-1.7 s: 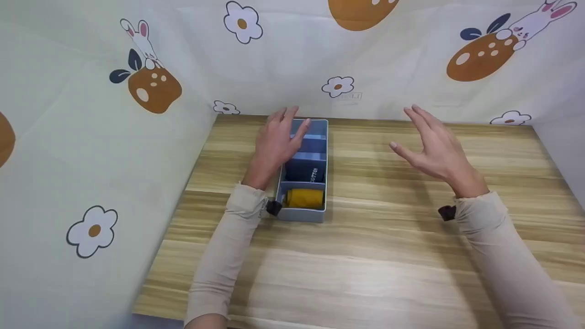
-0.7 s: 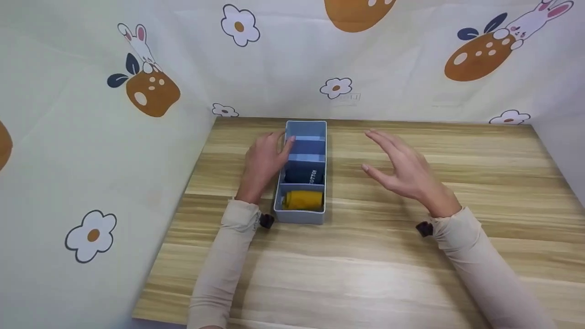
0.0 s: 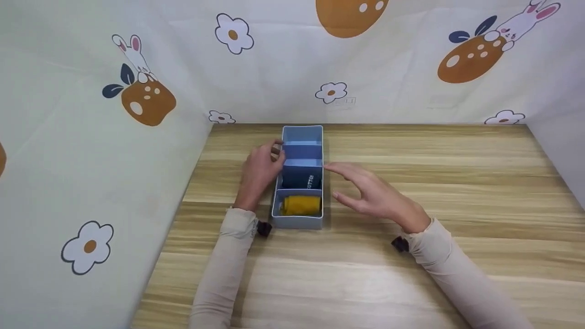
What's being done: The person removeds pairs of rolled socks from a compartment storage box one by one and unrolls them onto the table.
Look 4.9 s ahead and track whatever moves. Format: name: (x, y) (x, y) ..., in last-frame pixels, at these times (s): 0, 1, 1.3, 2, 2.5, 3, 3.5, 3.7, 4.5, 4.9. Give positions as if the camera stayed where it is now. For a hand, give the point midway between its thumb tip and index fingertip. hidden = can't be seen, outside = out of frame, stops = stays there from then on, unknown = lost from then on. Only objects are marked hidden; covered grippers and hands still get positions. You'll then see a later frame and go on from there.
mustard yellow sock with striped cuff: (301, 205) (301, 205) (299, 205) (297, 206) (296, 208) (297, 206) (297, 204) (300, 201) (321, 177) (338, 178)
right hand: (325, 184) (301, 210) (300, 209) (301, 210) (297, 211) (299, 210) (299, 208) (300, 205) (321, 182) (338, 183)

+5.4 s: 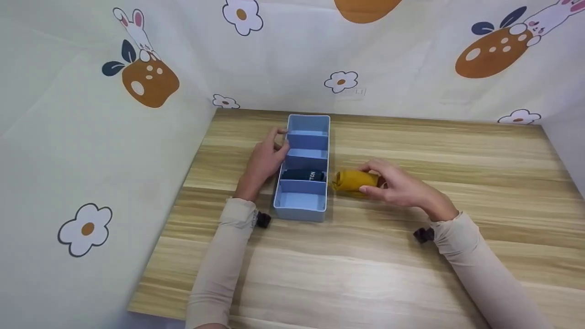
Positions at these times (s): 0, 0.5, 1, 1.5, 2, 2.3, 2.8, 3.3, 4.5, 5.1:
left hand: (284, 140) (284, 140) (299, 143) (353, 178) (356, 189) (356, 188) (354, 183) (354, 181) (355, 173) (358, 177)
right hand: (355, 186) (360, 189) (361, 190) (361, 190) (361, 189) (361, 187) (364, 186) (365, 183) stops

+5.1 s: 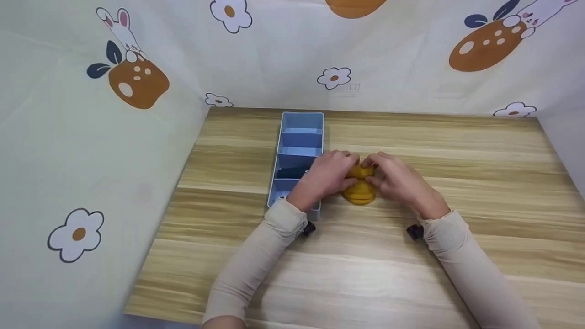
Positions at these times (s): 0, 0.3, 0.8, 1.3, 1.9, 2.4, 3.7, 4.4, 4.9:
left hand: (352, 175) (349, 173) (352, 175) (353, 172) (358, 175) (362, 173) (351, 158) stops
right hand: (362, 177) (362, 175) (367, 174) (365, 174) (362, 177) (364, 174) (363, 163) (365, 158) (365, 154)

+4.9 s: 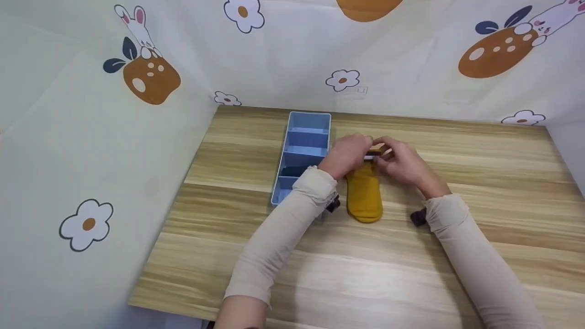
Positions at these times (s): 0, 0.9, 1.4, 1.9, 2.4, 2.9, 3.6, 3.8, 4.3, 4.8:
left hand: (361, 158) (357, 145) (355, 142) (353, 140) (353, 135) (354, 145) (349, 159) (350, 163) (347, 170) (351, 171)
right hand: (370, 157) (369, 153) (370, 149) (370, 146) (373, 142) (378, 142) (371, 152) stops

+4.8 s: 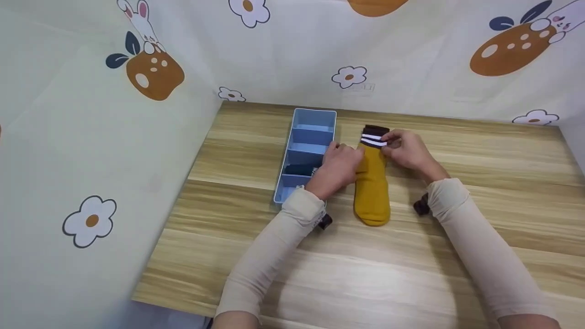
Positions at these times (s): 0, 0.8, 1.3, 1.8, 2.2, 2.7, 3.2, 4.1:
mustard yellow sock with striped cuff: (372, 179) (373, 179) (373, 178) (375, 179) (380, 177) (380, 178) (381, 178) (389, 180)
mustard yellow sock with striped cuff: hidden hidden hidden (363, 151) (366, 153) (365, 156) (366, 158) (369, 172)
right hand: (379, 149) (383, 144) (384, 143) (390, 145) (398, 145) (388, 164) (388, 172) (396, 181)

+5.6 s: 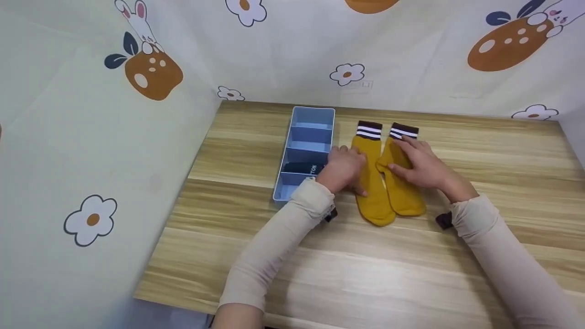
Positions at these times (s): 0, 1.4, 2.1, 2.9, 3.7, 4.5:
mustard yellow sock with striped cuff: (369, 175) (359, 159) stops
left hand: (360, 181) (342, 144) (305, 146) (287, 143) stops
right hand: (387, 158) (361, 161) (324, 175) (311, 169) (305, 169) (304, 173)

